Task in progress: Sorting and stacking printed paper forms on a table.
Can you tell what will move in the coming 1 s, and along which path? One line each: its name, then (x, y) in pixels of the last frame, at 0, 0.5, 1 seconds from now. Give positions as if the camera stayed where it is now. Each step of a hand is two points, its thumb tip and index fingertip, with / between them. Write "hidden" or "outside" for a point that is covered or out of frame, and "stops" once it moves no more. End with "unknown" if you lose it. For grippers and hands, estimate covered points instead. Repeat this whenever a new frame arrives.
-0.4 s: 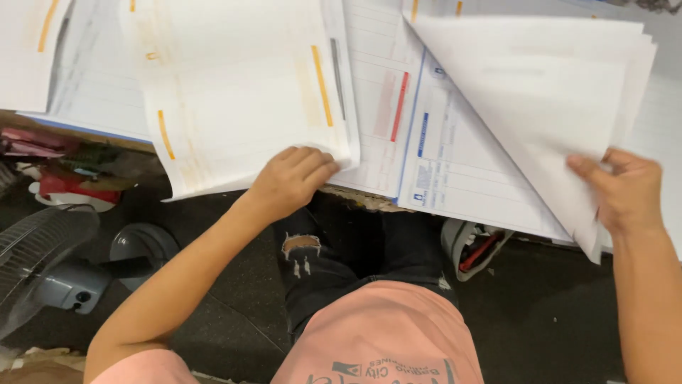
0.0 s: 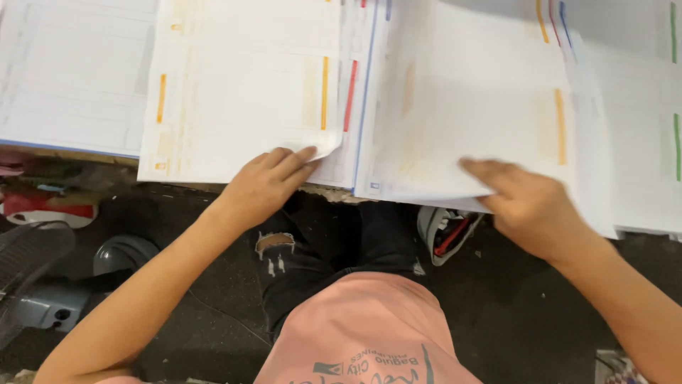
bundle of yellow-marked paper forms: (243, 91) (269, 88) (320, 68)
bundle of yellow-marked paper forms: (480, 101) (617, 121) (617, 120)
left hand: (292, 183)/(311, 161) (308, 168)/(311, 158) (311, 128)/(299, 130)
right hand: (486, 195)/(492, 196) (652, 198)/(636, 184) (629, 214)/(634, 209)

